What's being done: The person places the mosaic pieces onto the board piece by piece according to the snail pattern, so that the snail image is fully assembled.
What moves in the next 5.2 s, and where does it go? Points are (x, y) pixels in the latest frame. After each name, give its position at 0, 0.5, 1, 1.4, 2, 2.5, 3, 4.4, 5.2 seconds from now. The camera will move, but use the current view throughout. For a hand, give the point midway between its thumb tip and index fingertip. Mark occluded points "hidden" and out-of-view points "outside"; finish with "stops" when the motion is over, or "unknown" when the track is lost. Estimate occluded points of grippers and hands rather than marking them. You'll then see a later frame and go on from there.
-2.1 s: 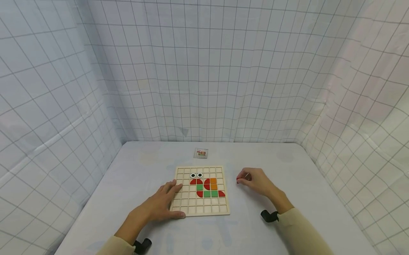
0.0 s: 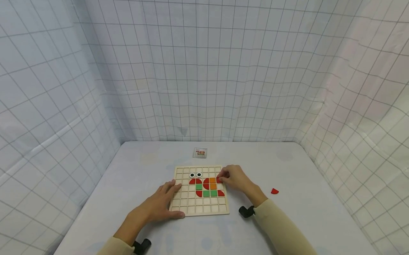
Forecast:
red quarter-circle mosaic piece: (275, 191) (275, 191) (275, 191) (275, 191) (275, 191) (275, 191) (275, 191) (274, 191) (257, 185)
right hand: (212, 179) (212, 180) (212, 180) (214, 181) (228, 183) (244, 186) (257, 189) (262, 193) (247, 188)

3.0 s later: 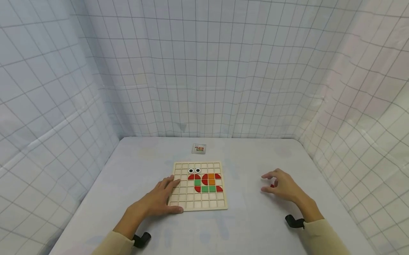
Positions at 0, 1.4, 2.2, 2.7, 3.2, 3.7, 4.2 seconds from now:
red quarter-circle mosaic piece: (272, 186) (272, 187) (255, 182) (242, 180) (228, 180) (223, 180) (221, 182)
right hand: (255, 185) (261, 189) (245, 184) (233, 182) (220, 183) (213, 184) (213, 183)

